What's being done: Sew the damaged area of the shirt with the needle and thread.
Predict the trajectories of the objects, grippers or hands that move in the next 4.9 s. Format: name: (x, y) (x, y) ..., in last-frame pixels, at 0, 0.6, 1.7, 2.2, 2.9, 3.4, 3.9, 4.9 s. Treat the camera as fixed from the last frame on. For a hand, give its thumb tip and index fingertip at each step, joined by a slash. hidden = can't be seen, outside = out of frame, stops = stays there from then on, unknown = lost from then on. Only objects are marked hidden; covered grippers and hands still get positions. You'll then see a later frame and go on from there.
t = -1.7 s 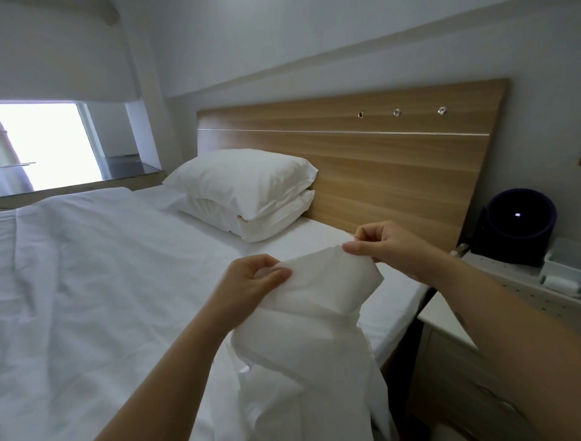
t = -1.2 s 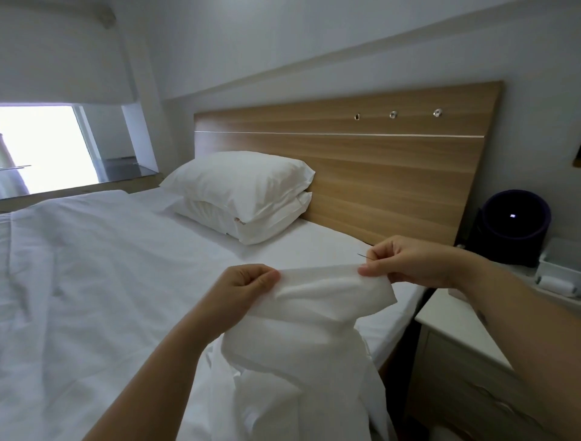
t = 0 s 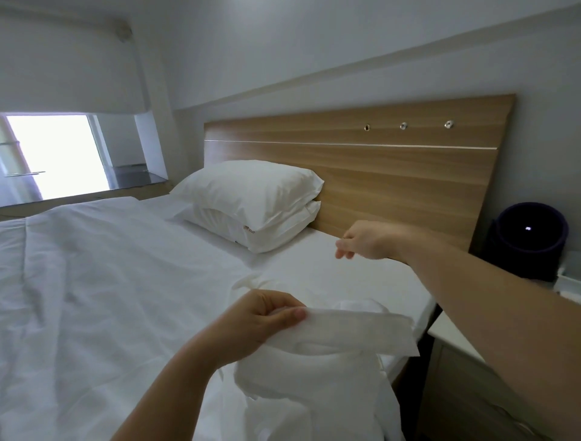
white shirt: (310, 368) (313, 384) (315, 400) stops
sewing needle with thread: (368, 204) (331, 280) (346, 339) (337, 337) (356, 330) (327, 355) (346, 319) (332, 335)
left hand: (308, 310)/(317, 323) (319, 327)/(321, 330) (308, 323)/(311, 326) (309, 329)/(311, 336) (302, 326)/(308, 331) (299, 327)/(303, 332) (306, 334)/(310, 339) (314, 337)/(313, 337)
right hand: (335, 239)/(335, 260) (329, 314)/(365, 303) (363, 356)/(362, 355) (344, 327)/(342, 329) (356, 328)/(358, 332) (329, 353)/(333, 345) (347, 325)/(356, 318) (335, 316)/(334, 321)

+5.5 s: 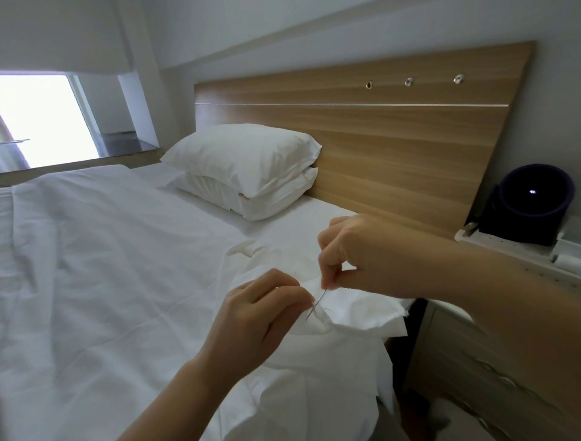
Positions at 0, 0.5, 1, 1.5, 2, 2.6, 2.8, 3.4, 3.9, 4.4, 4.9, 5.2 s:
white shirt: (310, 360) (313, 353) (319, 344) (324, 327) (320, 327) (323, 326) (324, 325) (319, 330) (321, 330) (326, 338) (320, 341) (319, 341)
sewing needle with thread: (317, 304) (313, 303) (316, 258) (319, 209) (323, 156) (340, 150) (363, 61) (328, 256) (363, 259) (346, 265) (328, 272) (325, 273)
left hand: (306, 289)/(309, 292) (314, 284)/(321, 293) (310, 276)/(318, 282) (315, 274)/(313, 279) (304, 278)/(307, 289) (303, 271)/(306, 280) (303, 273)/(305, 281) (305, 258)/(301, 271) (308, 265)/(304, 280) (319, 267)/(326, 279) (318, 266)/(327, 274) (316, 268)/(323, 273)
right hand: (320, 284)/(319, 291) (311, 284)/(309, 284) (303, 267)/(305, 271) (322, 204)/(324, 211) (320, 160)/(324, 164) (341, 158)/(344, 161) (364, 79)/(365, 83) (330, 263)/(335, 259) (363, 268)/(377, 261) (402, 272)/(409, 278) (330, 275)/(331, 282) (327, 276)/(326, 281)

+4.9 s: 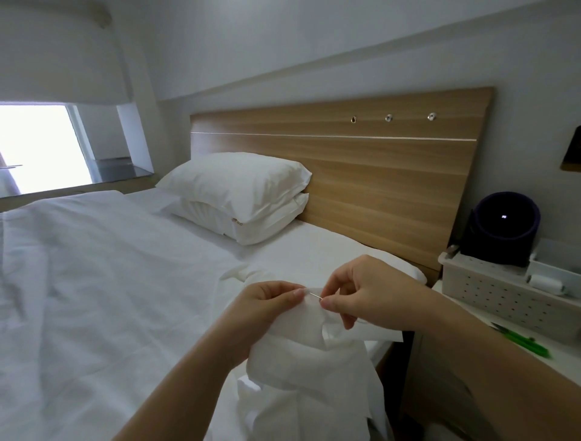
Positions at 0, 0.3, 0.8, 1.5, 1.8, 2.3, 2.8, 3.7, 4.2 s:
white shirt: (309, 362) (308, 362) (309, 361) (307, 364) (306, 364) (307, 362) (305, 360) (310, 355) (308, 348)
sewing needle with thread: (315, 296) (313, 297) (314, 294) (305, 297) (305, 296) (306, 299) (292, 300) (346, 228) (321, 249)
left hand: (306, 290)/(314, 297) (304, 291)/(311, 297) (301, 290)/(312, 298) (297, 296)/(306, 302) (298, 294)/(307, 301) (301, 294)/(312, 295) (285, 287)/(293, 290) (299, 294)/(310, 301) (303, 297)/(308, 310)
right hand: (317, 298)/(318, 305) (314, 299)/(314, 304) (316, 292)/(314, 290) (307, 300)/(309, 302) (306, 297)/(309, 300) (305, 297)/(304, 289) (291, 304)/(292, 302) (337, 225)/(332, 231) (329, 244)/(336, 247)

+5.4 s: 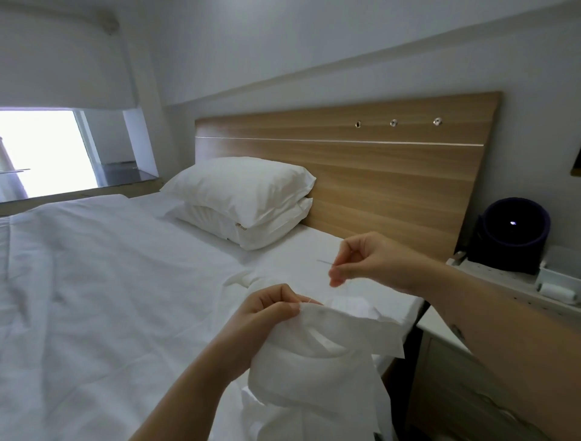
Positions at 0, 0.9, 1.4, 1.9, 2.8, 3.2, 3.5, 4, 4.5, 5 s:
white shirt: (314, 368) (313, 369) (315, 382) (315, 379) (314, 376) (314, 375) (315, 374) (315, 374) (316, 372) (320, 367)
sewing needle with thread: (326, 263) (324, 293) (333, 302) (342, 311) (330, 311) (331, 313) (333, 312) (331, 305) (330, 297) (328, 289)
left hand: (301, 311)/(299, 319) (309, 301)/(309, 312) (329, 319)/(327, 325) (324, 315)/(323, 322) (319, 318)/(324, 327) (323, 318)/(326, 326) (323, 318)/(326, 326) (326, 318)/(328, 325) (323, 302)/(328, 310) (324, 296)/(328, 308)
right hand: (328, 275)/(335, 274) (327, 304)/(335, 299) (356, 321)/(359, 317) (342, 311)/(337, 312) (331, 309)/(327, 311) (331, 308)/(327, 310) (334, 309)/(329, 313) (325, 308)/(321, 313) (324, 315)/(311, 303) (319, 280)/(326, 284)

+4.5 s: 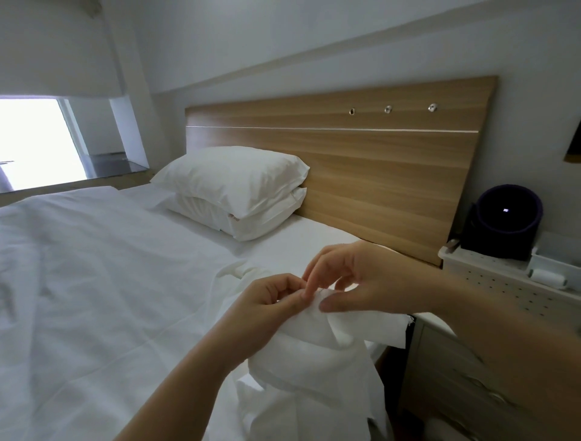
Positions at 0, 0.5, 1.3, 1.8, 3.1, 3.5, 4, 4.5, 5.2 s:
white shirt: (309, 362) (313, 357) (315, 350) (310, 331) (307, 361) stops
sewing needle with thread: (323, 286) (321, 278) hidden hidden (322, 278) (330, 243) (309, 293) stops
left hand: (316, 291)/(321, 299) (316, 286)/(321, 298) (304, 292)/(308, 303) (285, 280)/(290, 286) (292, 280)/(298, 289) (304, 287)/(311, 298) (298, 284)/(309, 291) (298, 283)/(308, 291) (302, 284)/(304, 286)
right hand: (316, 305)/(304, 293) (312, 269)/(318, 272) (338, 205)/(343, 209) (373, 217)/(380, 223) (327, 284)/(331, 284) (331, 250)/(333, 254) (311, 300)/(317, 291) (311, 298)/(320, 289) (311, 294)/(318, 286)

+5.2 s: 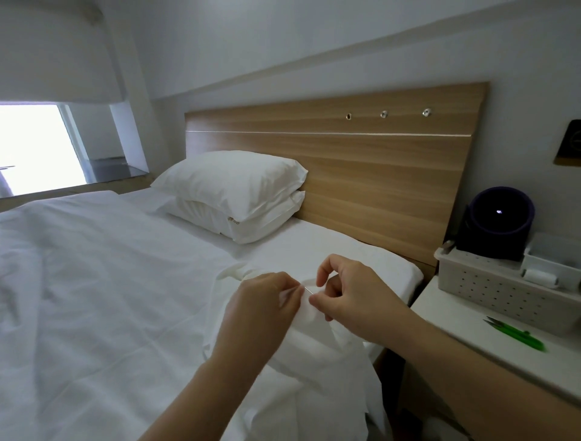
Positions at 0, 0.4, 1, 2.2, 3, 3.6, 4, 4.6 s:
sewing needle with thread: (308, 291) (299, 288) (303, 264) (382, 220) (320, 284) (323, 242) (322, 292) (330, 316)
left hand: (300, 283)/(302, 285) (290, 281)/(301, 283) (298, 279)/(309, 282) (307, 293)/(314, 305) (307, 305)/(315, 313) (308, 294)/(317, 305) (315, 294)/(314, 306) (320, 312)/(334, 316)
right hand: (308, 293)/(315, 285) (298, 293)/(303, 291) (302, 257)/(302, 278) (407, 215)/(390, 211) (326, 296)/(329, 293) (321, 255)/(325, 252) (322, 302)/(332, 293) (336, 322)/(340, 316)

